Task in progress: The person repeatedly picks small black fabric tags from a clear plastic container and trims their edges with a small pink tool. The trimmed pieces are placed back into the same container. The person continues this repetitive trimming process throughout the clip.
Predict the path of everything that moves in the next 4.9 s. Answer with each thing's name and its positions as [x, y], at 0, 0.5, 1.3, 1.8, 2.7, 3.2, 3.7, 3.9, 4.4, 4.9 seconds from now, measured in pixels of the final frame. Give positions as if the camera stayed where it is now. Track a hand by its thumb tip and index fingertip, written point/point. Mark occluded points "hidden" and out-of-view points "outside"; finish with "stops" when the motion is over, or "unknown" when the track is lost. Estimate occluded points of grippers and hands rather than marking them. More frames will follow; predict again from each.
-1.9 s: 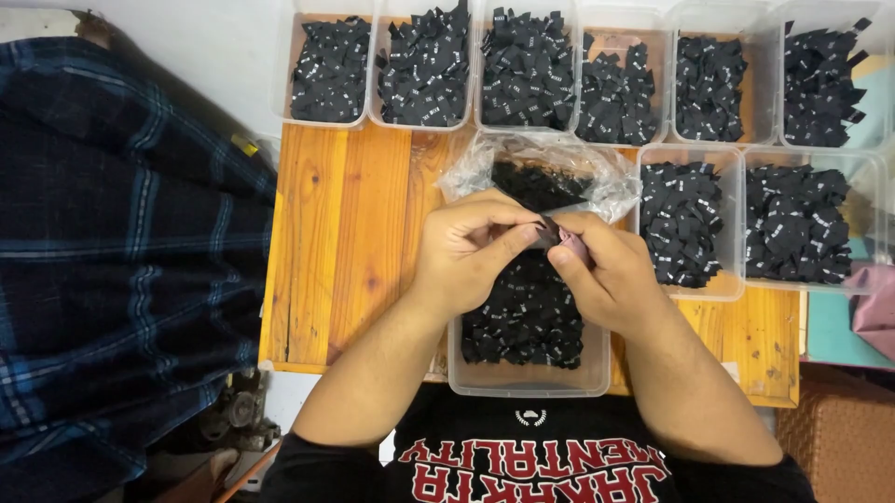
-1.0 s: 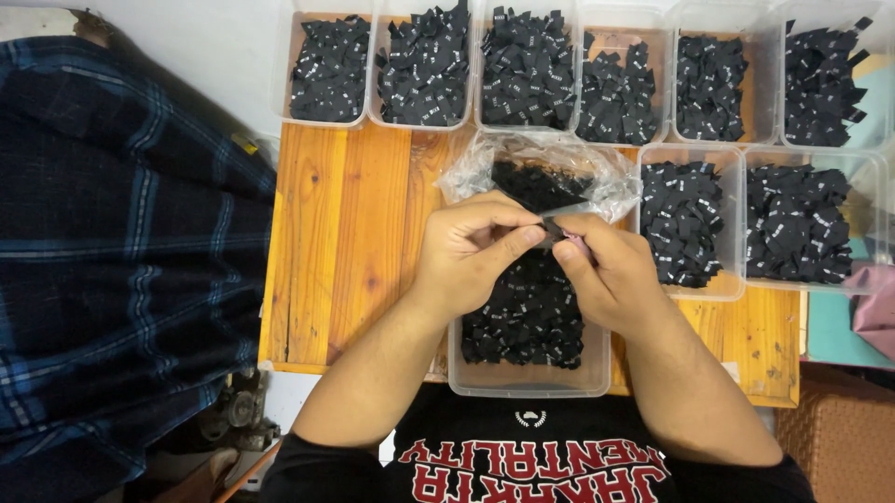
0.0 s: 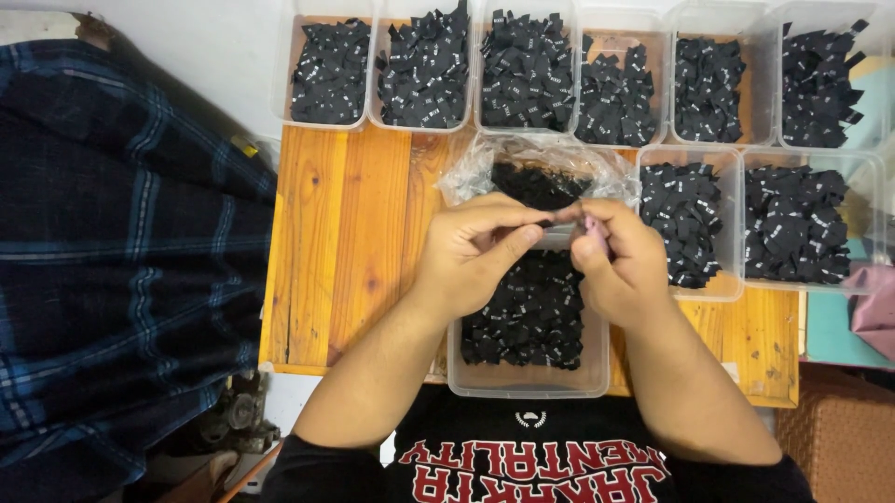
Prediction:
pink thread snips: [593, 228] [635, 222] [750, 222] [616, 109] [553, 132] [592, 234] [601, 231] [605, 223] stops
small black fabric tag: [547, 221] [585, 216] [708, 208] hidden hidden hidden hidden hidden hidden hidden
small black fabric tag: hidden hidden hidden [546, 273] [526, 244] [541, 252] [543, 242] [544, 235] [546, 238] [550, 242]
left hand: [542, 227]/[548, 216] [557, 236]/[558, 203] [546, 290]/[548, 288] [530, 278]/[540, 277] [527, 252]/[525, 220] [540, 267]/[524, 234] [543, 247]/[551, 237] [545, 245]/[545, 225] [541, 249]/[538, 242] [541, 257]/[541, 251]
right hand: [580, 230]/[565, 214] [600, 219]/[600, 214] [710, 207]/[712, 203] [585, 112]/[599, 112] [519, 150]/[511, 144] [547, 264]/[549, 240] [549, 237]/[551, 230] [550, 231]/[553, 220] [555, 228]/[557, 221] [559, 221]/[557, 220]

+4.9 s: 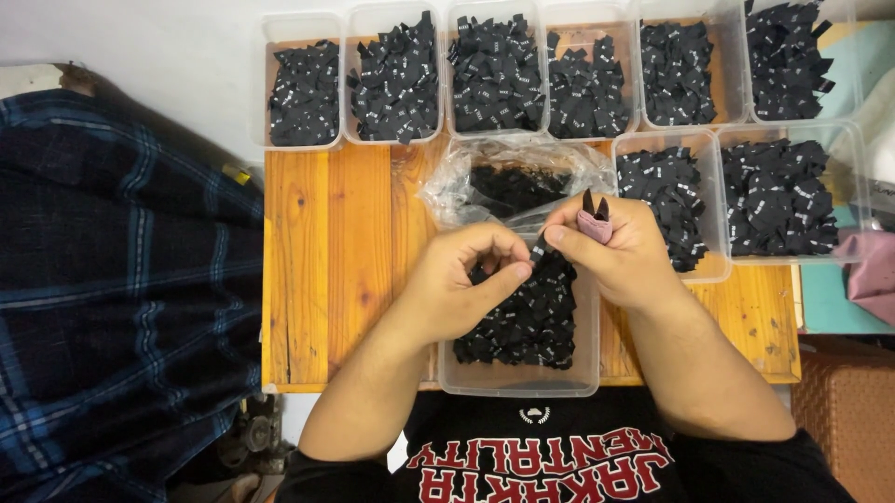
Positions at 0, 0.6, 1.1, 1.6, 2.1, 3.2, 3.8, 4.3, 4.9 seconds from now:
pink thread snips: [594, 222] [582, 231] [577, 239] [575, 243] [581, 242] [545, 245] stops
small black fabric tag: [538, 250] [537, 259] [502, 232] [519, 239] [520, 240] [505, 228] stops
left hand: [531, 266]/[530, 261] [536, 264]/[539, 272] [502, 237]/[495, 218] [519, 241]/[511, 229] [529, 245]/[530, 221] [499, 230]/[502, 222] stops
right hand: [546, 228]/[544, 227] [540, 246]/[538, 250] [536, 241]/[529, 221] [528, 249]/[530, 240] [535, 248]/[535, 243] [535, 245]/[520, 244] [532, 244]/[519, 254] stops

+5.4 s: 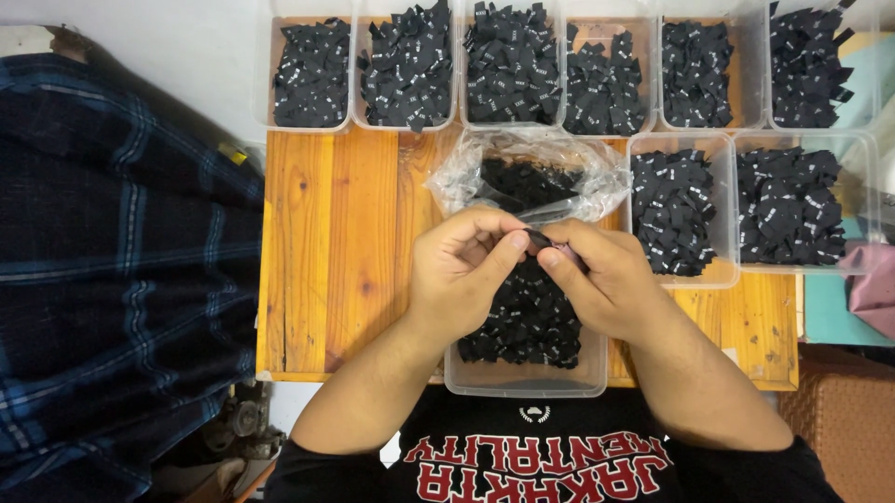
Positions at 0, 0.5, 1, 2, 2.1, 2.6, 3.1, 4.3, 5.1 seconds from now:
pink thread snips: [557, 247] [557, 248] [556, 248] [558, 250] [559, 250] [559, 250] [559, 249] [586, 238] [590, 239]
right hand: [549, 246]/[535, 252] [551, 242]/[537, 251] [548, 248]/[535, 251] [547, 245]/[536, 249] [546, 245]/[536, 251] [546, 243]/[538, 250] [543, 241]/[534, 249] [554, 240]/[552, 220] [553, 238]/[553, 228]

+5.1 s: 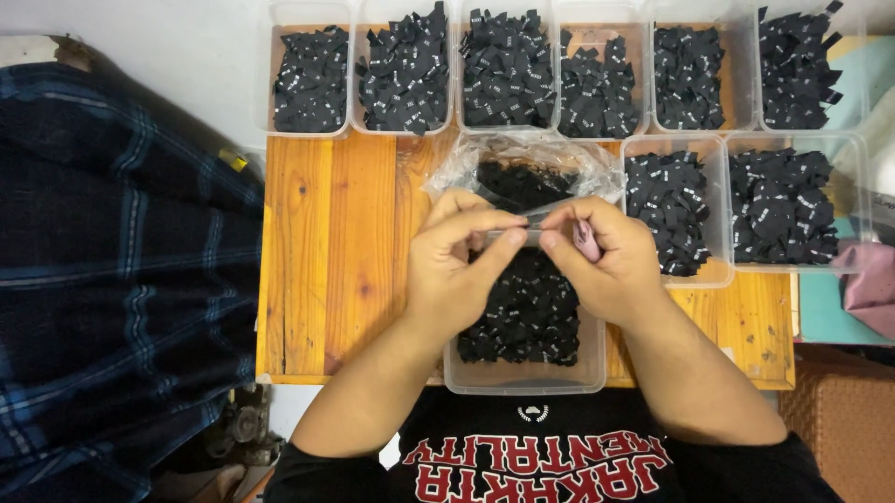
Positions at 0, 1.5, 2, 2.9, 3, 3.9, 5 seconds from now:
pink thread snips: [585, 238] [581, 241] [587, 238] [550, 245] stops
small black fabric tag: [533, 224] [534, 232] [536, 234] [515, 227] stops
right hand: [548, 237]/[548, 227] [543, 240]/[543, 232] [547, 240]/[549, 236] [537, 244]/[520, 239] [536, 247]/[521, 241] [530, 244]/[515, 243] [535, 242]/[523, 244]

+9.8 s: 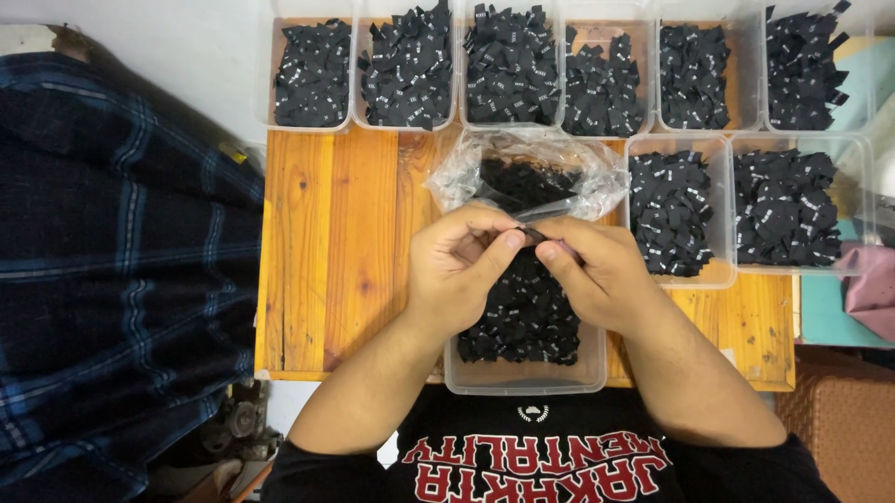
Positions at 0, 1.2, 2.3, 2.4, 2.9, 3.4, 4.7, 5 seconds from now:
pink thread snips: [552, 245] [557, 250] [585, 234] [582, 237] [606, 219] [651, 198] [674, 198] [836, 203]
small black fabric tag: [523, 229] [531, 239] [534, 222] [538, 228] [545, 223] [586, 197] [613, 186] hidden
left hand: [519, 229]/[520, 225] [530, 240]/[529, 238] [525, 235]/[529, 207] [532, 239]/[534, 208] [510, 224]/[516, 199] [542, 308]/[544, 291] [538, 295]/[546, 294] [546, 295]/[561, 282]
right hand: [543, 235]/[521, 236] [539, 238]/[523, 244] [553, 237]/[549, 215] [540, 238]/[541, 221] [567, 211]/[563, 211] [605, 196]/[603, 190] [637, 188]/[633, 184] [804, 190]/[796, 201]

